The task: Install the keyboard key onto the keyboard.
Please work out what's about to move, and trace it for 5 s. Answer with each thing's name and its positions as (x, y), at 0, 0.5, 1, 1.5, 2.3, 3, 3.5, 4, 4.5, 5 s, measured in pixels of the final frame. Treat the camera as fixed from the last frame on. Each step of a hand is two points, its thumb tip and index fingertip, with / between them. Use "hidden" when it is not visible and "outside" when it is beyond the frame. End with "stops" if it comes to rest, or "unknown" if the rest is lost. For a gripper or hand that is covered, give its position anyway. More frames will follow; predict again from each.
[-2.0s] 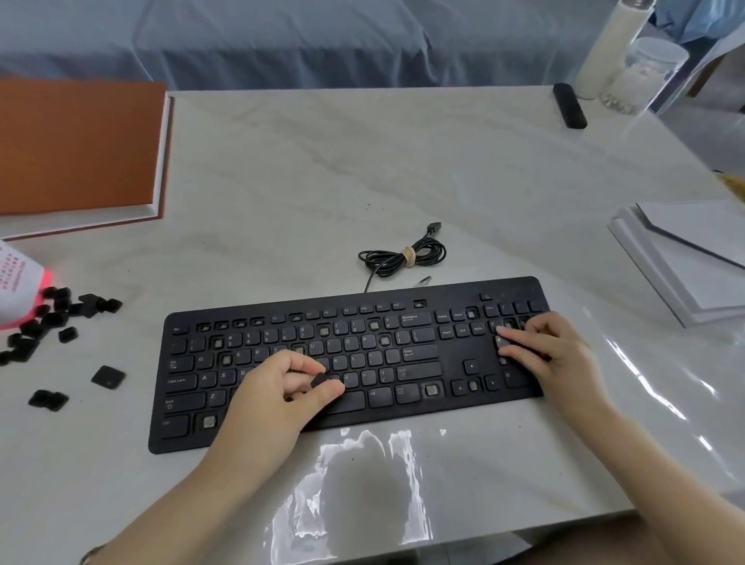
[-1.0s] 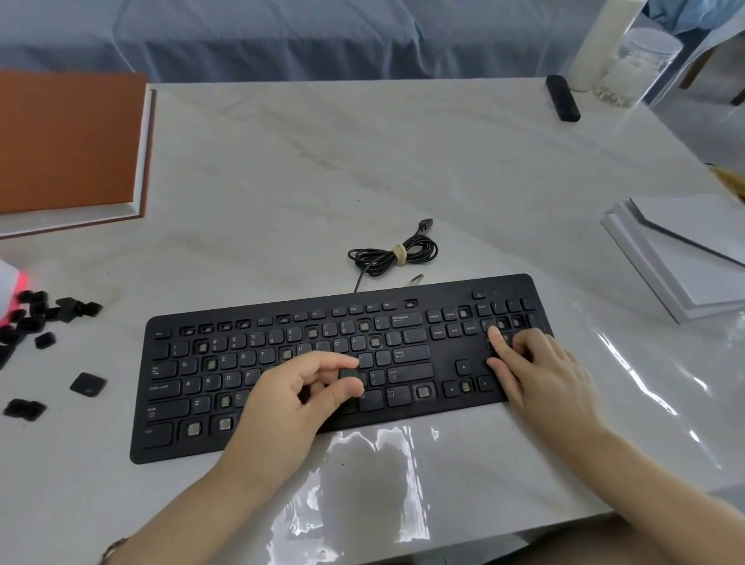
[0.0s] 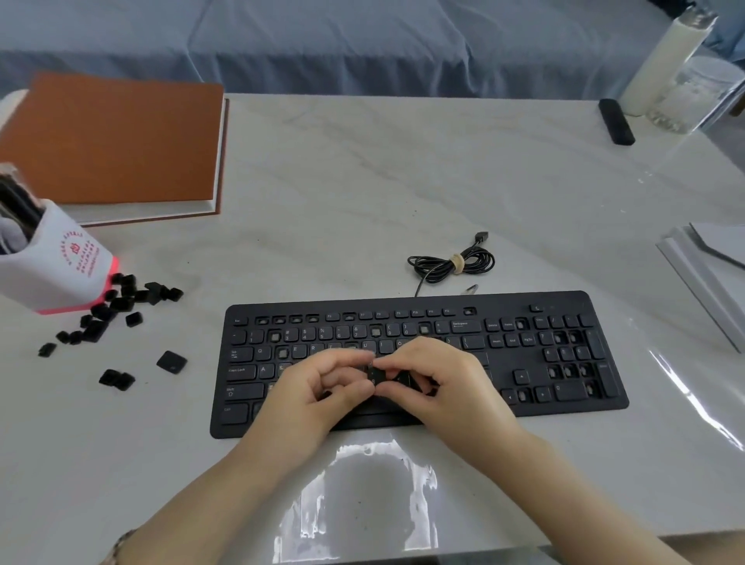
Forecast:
small black keycap: (375, 374) (399, 328) (385, 329) (384, 330) (373, 331) (373, 331) hidden hidden hidden hidden
small black keycap: hidden hidden (249, 374) (267, 362) (211, 360) (399, 353) (437, 317) (418, 322) (425, 321) (434, 322)
left hand: (369, 380)/(379, 356) (303, 375)/(309, 349) (312, 381)/(308, 354) (314, 383)/(312, 351) (263, 374)/(255, 351) (358, 363)/(379, 347) (390, 346)/(382, 316) stops
right hand: (373, 383)/(362, 360) (391, 332)/(388, 318) (372, 323)/(367, 311) (385, 360)/(383, 333) (368, 339)/(358, 334) (410, 356)/(403, 346) (436, 324)/(433, 311) (423, 326)/(416, 311) (426, 337)/(423, 329) (468, 344)/(437, 319)

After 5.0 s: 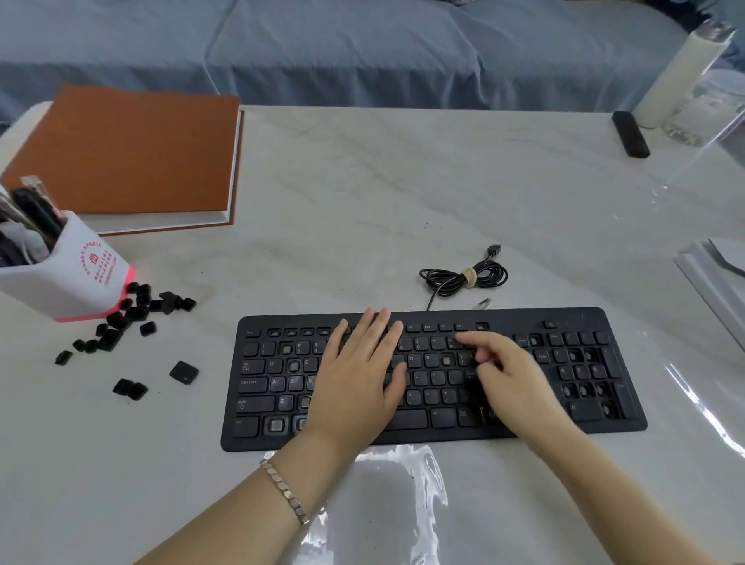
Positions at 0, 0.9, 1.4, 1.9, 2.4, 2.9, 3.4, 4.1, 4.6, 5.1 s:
small black keycap: hidden (466, 360) (455, 361) (460, 358) (465, 373) (511, 374) (542, 341) (544, 341) (559, 331) (553, 334)
right hand: (480, 361)/(449, 334) (468, 352)/(463, 338) (459, 365)/(453, 344) (442, 377)/(461, 326) (446, 382)/(451, 357) (503, 383)/(509, 364) (538, 348)/(536, 324) (543, 347)/(530, 335) (562, 326)/(553, 317) (547, 339)/(545, 325)

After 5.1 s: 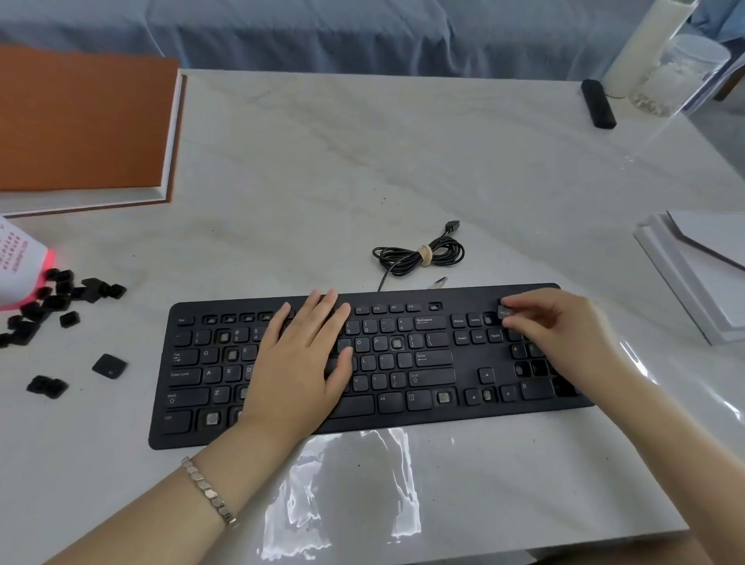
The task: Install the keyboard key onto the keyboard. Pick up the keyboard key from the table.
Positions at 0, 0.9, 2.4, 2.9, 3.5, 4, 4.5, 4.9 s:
wide black keycap: (109, 366) (109, 366) (109, 366) (110, 373) (97, 434) (197, 389) (264, 377) (391, 381)
small black keycap: (38, 384) (38, 384) (38, 384) (47, 393) outside hidden hidden hidden
left hand: (345, 341)/(342, 308) (346, 342)/(343, 310) (129, 385)/(140, 350) (66, 392)/(78, 378) (9, 394)/(36, 386) (84, 371)/(83, 365) (95, 376)/(115, 385) (204, 354)/(232, 358)
right hand: (500, 317)/(498, 303) (490, 321)/(487, 305) (231, 344)/(220, 330) (123, 367)/(89, 359) (77, 439)/(84, 421) (194, 383)/(185, 374) (269, 379)/(266, 357) (377, 390)/(381, 356)

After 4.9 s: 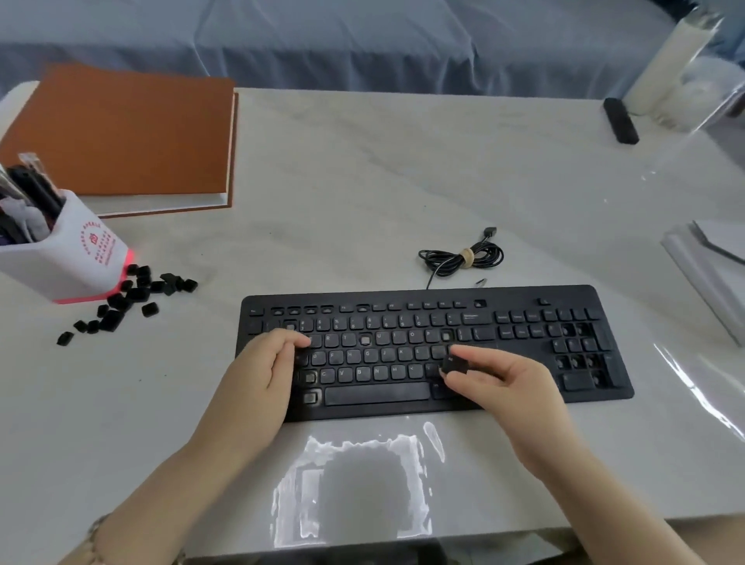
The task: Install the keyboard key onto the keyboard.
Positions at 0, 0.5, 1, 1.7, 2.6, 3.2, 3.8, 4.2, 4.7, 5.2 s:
wide black keycap: (454, 366) (510, 381) (448, 386) (314, 396) stops
small black keycap: hidden hidden hidden hidden (224, 398) (314, 409) (321, 369) (315, 373) stops
small black keycap: hidden hidden hidden hidden (189, 415) (195, 414) (201, 414) (213, 407) (230, 396) (212, 399)
left hand: (286, 338)/(313, 342) (326, 373)/(341, 375) (290, 363)/(311, 370) (214, 388)/(230, 386) (254, 407)/(234, 387) (312, 416)/(293, 392) (225, 402)/(223, 395) (227, 399)/(229, 373) (266, 407)/(242, 360) (237, 402)/(230, 381)
right hand: (440, 374)/(444, 343) (504, 390)/(498, 370) (445, 398)/(441, 377) (307, 398)/(306, 376) (312, 408)/(310, 389) (318, 412)/(311, 401) (317, 370)/(312, 356) (309, 375)/(307, 362) (311, 376)/(311, 369) (308, 384)/(315, 364)

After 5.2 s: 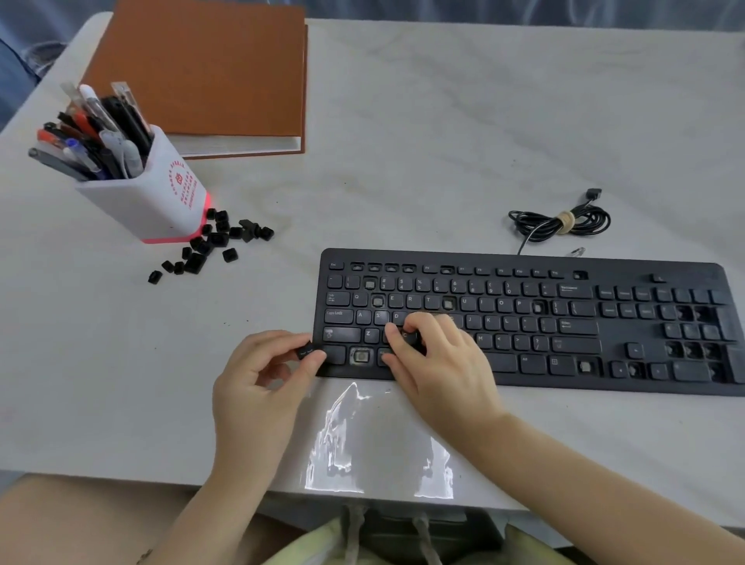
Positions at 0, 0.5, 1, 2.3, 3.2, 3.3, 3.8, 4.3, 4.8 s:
small black keycap: (306, 351) (367, 342) (486, 350) (540, 306) (548, 308) (548, 309) (545, 311) (540, 304) (540, 305)
left hand: (325, 355)/(321, 334) (384, 356)/(382, 328) (496, 364)/(508, 329) (541, 309)/(537, 311) (545, 313)/(544, 314) (547, 312)/(544, 315) (543, 315)/(551, 311) (536, 307)/(535, 309) (534, 314)/(532, 298)
right hand: (391, 344)/(394, 324) (414, 325)/(400, 329) (491, 343)/(485, 334) (617, 287)/(611, 264) stops

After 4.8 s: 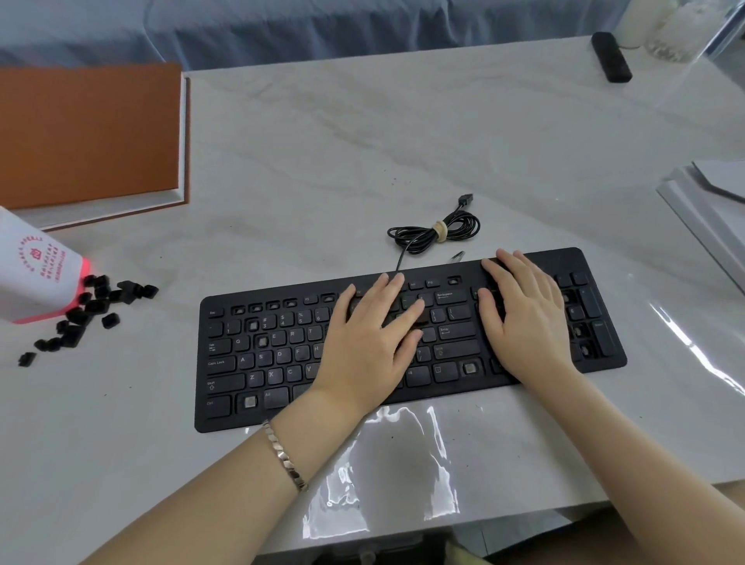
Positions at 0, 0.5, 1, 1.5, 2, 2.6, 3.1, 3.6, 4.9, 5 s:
left hand: (413, 327)/(416, 310) (411, 337)/(407, 314) (417, 318)/(420, 317) (408, 321)/(419, 311) (415, 313)/(418, 311) (401, 326)/(409, 327) (420, 322)/(428, 316) (408, 320)/(417, 311) (415, 330)/(417, 333) (412, 331)/(413, 342)

